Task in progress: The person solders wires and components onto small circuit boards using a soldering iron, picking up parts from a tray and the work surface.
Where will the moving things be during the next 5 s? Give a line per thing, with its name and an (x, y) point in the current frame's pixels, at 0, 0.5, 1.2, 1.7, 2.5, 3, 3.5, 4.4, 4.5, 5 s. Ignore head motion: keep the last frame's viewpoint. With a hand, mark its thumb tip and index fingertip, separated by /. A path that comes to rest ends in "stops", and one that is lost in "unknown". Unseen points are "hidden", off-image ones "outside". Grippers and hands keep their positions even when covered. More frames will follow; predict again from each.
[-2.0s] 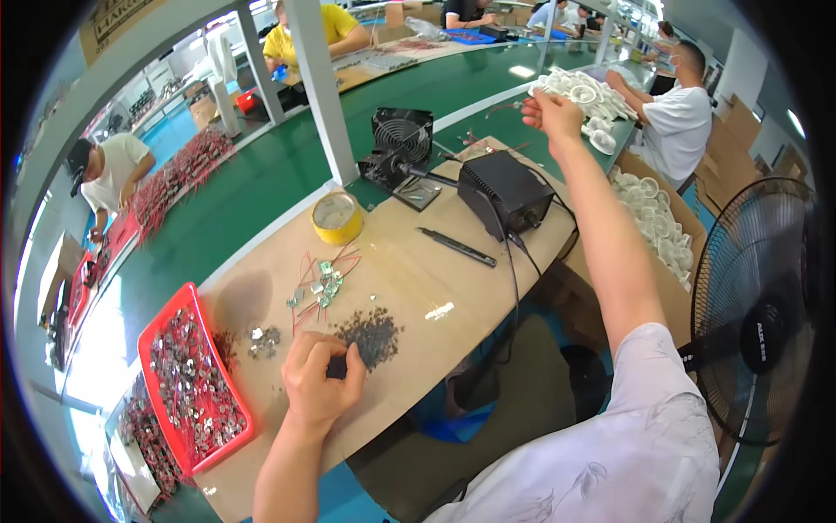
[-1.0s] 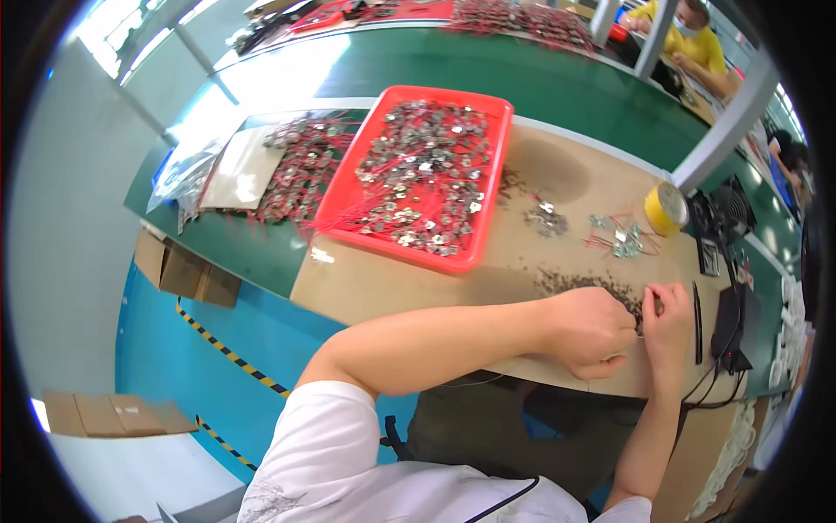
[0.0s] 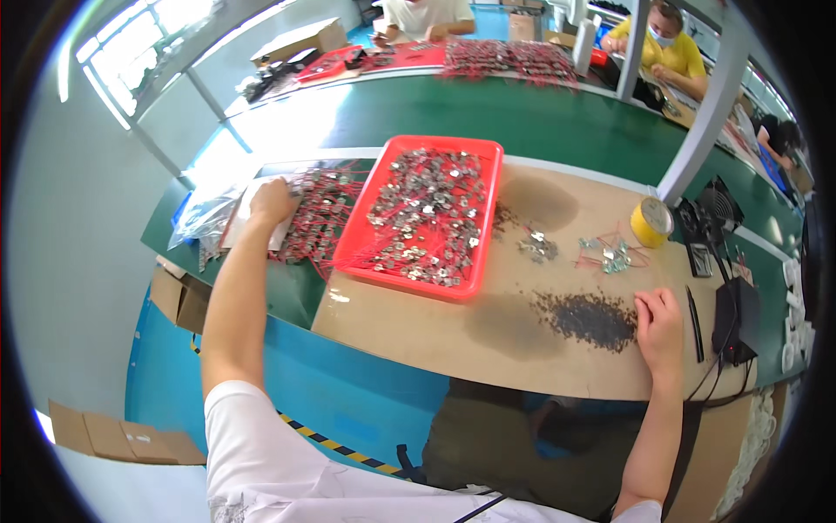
black soldering iron: (713, 241) (713, 241) (713, 241) (713, 241) (713, 241) (714, 254) (723, 319) (643, 356) stops
green circuit board with red wires and silver component: hidden (285, 191) (442, 293) (566, 354) stops
small metal contact plate: hidden hidden (536, 235) (594, 293) (592, 319) stops
thin solder wire: hidden hidden hidden hidden (598, 264) (597, 271) (594, 288) (586, 319) stops
left hand: (300, 195)/(280, 191) (282, 195)/(276, 195) (428, 303)/(433, 287) (538, 325)/(541, 302) (596, 260)/(594, 264) (591, 278)/(585, 276) (597, 298)/(593, 294) (574, 316)/(572, 311) stops
right hand: (642, 301)/(642, 297) (631, 288)/(631, 282) (547, 256)/(543, 252) (604, 310)/(602, 297) (599, 325)/(605, 318) (722, 262)/(714, 262) (730, 316)/(729, 312) (633, 355)/(637, 344) stops

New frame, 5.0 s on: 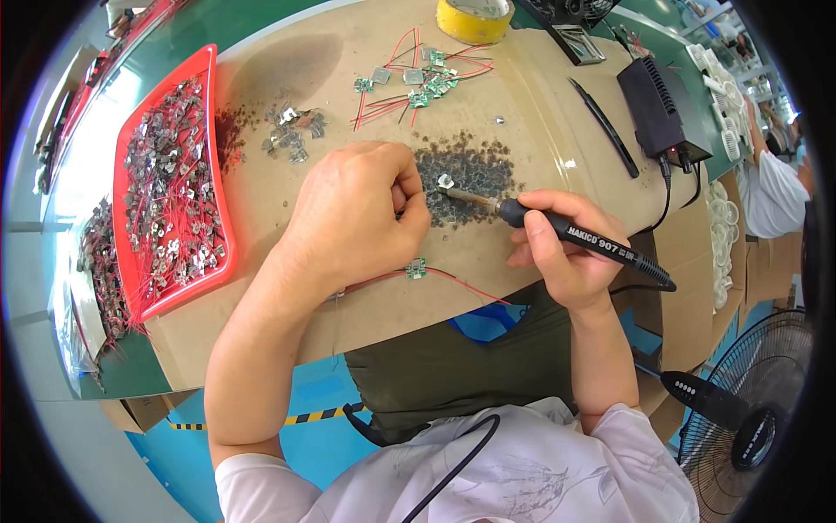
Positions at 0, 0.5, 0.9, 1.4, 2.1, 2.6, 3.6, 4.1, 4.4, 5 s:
black soldering iron: (546, 221) (547, 223) (573, 219) (480, 262) (491, 262) (541, 235) (539, 233) (590, 165) (542, 115) (553, 178)
green circuit board with red wires and silver component: (415, 268) (415, 268) (415, 268) (413, 262) (425, 235) (438, 244) stops
left hand: (406, 197)/(397, 193) (407, 194)/(399, 193) (407, 187)/(395, 188) (387, 208)/(407, 195) (422, 207)/(409, 203) (414, 200)/(403, 197) stops
right hand: (526, 216)/(524, 194) (524, 217)/(524, 197) (551, 216)/(549, 185) (444, 262)/(443, 244) (452, 260)/(451, 239) (535, 221)/(536, 195) (525, 230)/(523, 206) (565, 172)/(557, 141) (506, 133)/(494, 107) (510, 181)/(501, 154)

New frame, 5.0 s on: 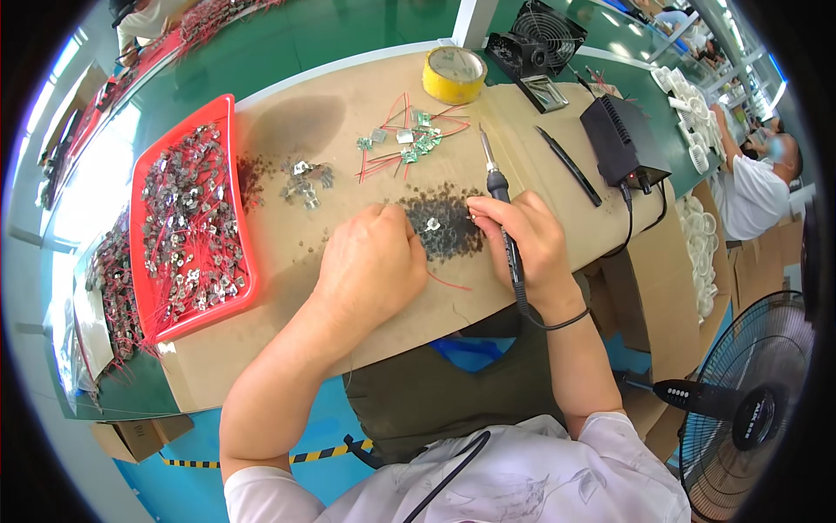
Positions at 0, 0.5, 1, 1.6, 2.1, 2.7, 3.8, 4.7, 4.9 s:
black soldering iron: (503, 212) (501, 205) (494, 212) (479, 216) (541, 227) (533, 252) (537, 251) (531, 256) (532, 256)
green circuit board with red wires and silver component: (430, 275) (428, 275) (423, 274) (365, 235) (407, 245) (447, 220) stops
left hand: (408, 240)/(397, 239) (408, 242)/(396, 240) (406, 243)/(395, 240) (364, 217)/(354, 216) (425, 171)/(412, 164) (439, 220)/(430, 218) (438, 217)/(430, 215) (440, 219)/(432, 217) (441, 215)/(434, 211)
right hand: (486, 221)/(476, 199) (480, 213)/(473, 189) (477, 215)/(471, 193) (466, 227)/(458, 204) (518, 230)/(523, 200) (523, 249)/(525, 231) (527, 247)/(525, 232) (517, 251)/(517, 235) (519, 250)/(517, 234)

